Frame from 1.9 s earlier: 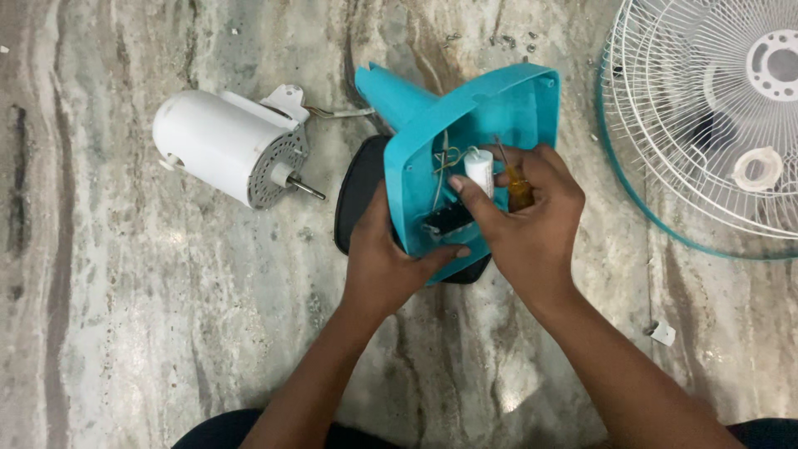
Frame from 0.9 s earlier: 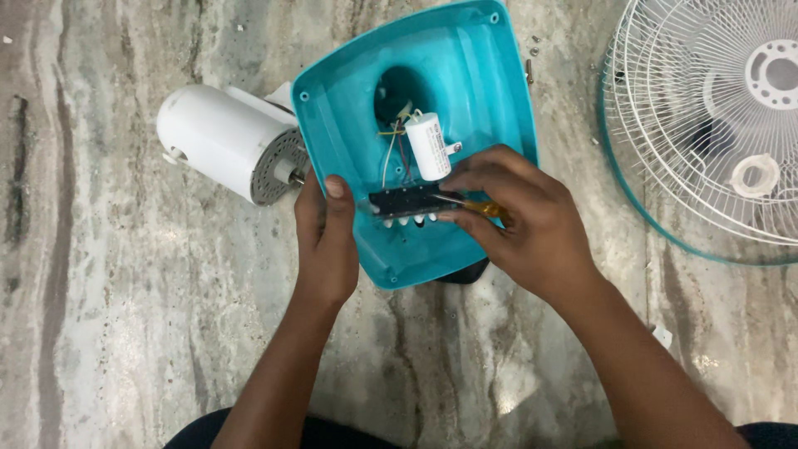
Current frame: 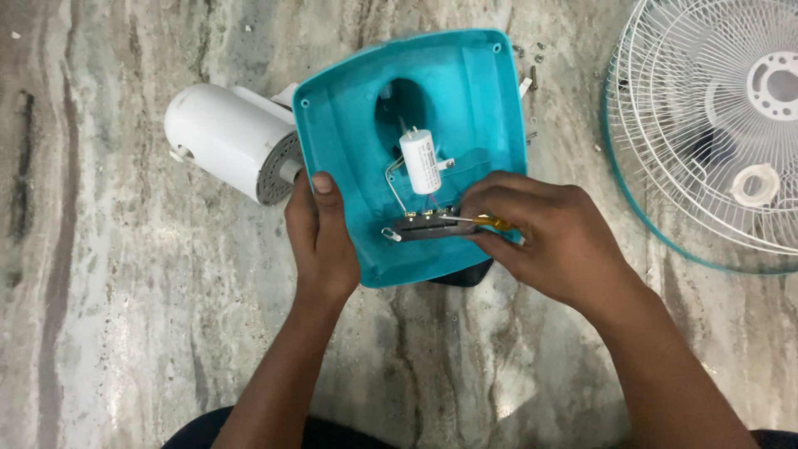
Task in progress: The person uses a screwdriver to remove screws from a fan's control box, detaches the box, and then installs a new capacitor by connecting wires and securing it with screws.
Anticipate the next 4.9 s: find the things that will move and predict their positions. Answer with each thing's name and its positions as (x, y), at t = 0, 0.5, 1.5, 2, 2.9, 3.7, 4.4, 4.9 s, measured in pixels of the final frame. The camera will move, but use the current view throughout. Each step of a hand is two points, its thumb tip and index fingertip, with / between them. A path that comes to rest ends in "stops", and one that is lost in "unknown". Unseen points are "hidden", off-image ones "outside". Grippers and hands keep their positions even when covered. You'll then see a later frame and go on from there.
teal plastic fan base: (411, 157) (427, 162) (413, 154) (425, 158) (408, 106) (426, 113) (430, 164) (428, 164)
amber-handled screwdriver: (486, 221) (463, 225) (464, 221) (456, 224) hidden hidden (516, 200) (521, 188)
white cylindrical capacitor: (420, 161) (435, 167) (420, 158) (434, 165) (412, 79) (437, 100) (438, 179) (434, 182)
black push-button switch block: (434, 226) (417, 225) (435, 230) (433, 233) (437, 177) (439, 193) (438, 216) (436, 216)
left hand: (318, 173)/(343, 147) (344, 175)/(362, 163) (323, 171)/(341, 144) (343, 184)/(359, 180) (392, 206)/(356, 143) (417, 211)/(380, 162) (423, 223)/(395, 188) (419, 223)/(394, 193)
right hand: (470, 241)/(467, 216) (450, 249)/(452, 213) (462, 245)/(457, 209) (461, 239)/(458, 213) (484, 184)/(494, 167) (472, 190)/(487, 182) (463, 218)/(469, 196) (461, 217)/(468, 196)

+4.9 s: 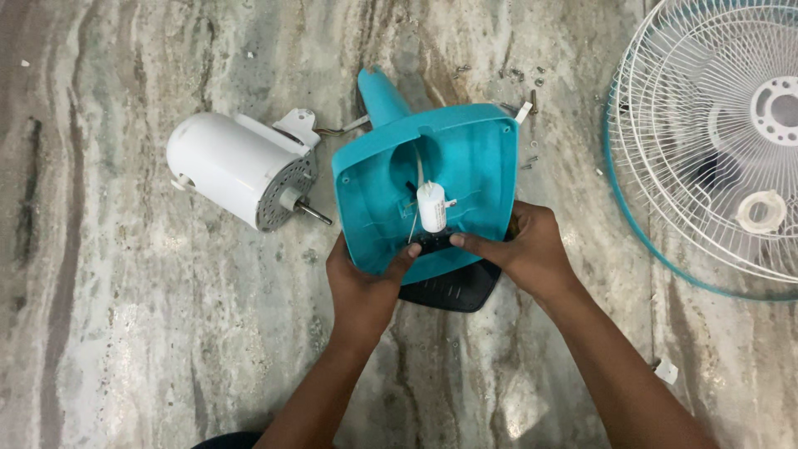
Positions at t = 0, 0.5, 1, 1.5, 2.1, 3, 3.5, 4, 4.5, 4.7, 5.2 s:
teal plastic fan base: (425, 190) (369, 144) (380, 147) (380, 143) (354, 131) (358, 127) (355, 120) (362, 124) (366, 127) stops
amber-handled screwdriver: (517, 215) (523, 203) (525, 201) (568, 187) (561, 157) (523, 120) (558, 137) (543, 156) (538, 157) (536, 157) (582, 195)
white cylindrical capacitor: (431, 207) (367, 147) (381, 151) (384, 140) (354, 122) (359, 114) (356, 109) (363, 113) (368, 116) (369, 115) (362, 116)
black push-button switch block: (434, 241) (412, 223) (419, 228) (415, 224) (388, 200) (390, 195) (389, 189) (395, 191) (396, 193) (397, 192) (408, 192)
left hand: (416, 248)/(392, 218) (387, 239)/(360, 196) (397, 256)/(375, 210) (379, 250)/(353, 202) (359, 226)/(322, 174) (364, 223)/(335, 168) (364, 216)/(342, 170) (369, 221)/(344, 171) (370, 221)/(341, 167) (370, 221)/(343, 168) (389, 226)/(358, 181)
right hand: (458, 242)/(465, 220) (473, 232)/(476, 206) (474, 219)/(476, 205) (537, 179)/(519, 180) (537, 171)/(545, 158) (519, 137)/(525, 121) (554, 152)/(540, 137) (543, 164)/(538, 153) (537, 171)/(534, 154) (538, 170)/(538, 156) (522, 200)/(528, 189)

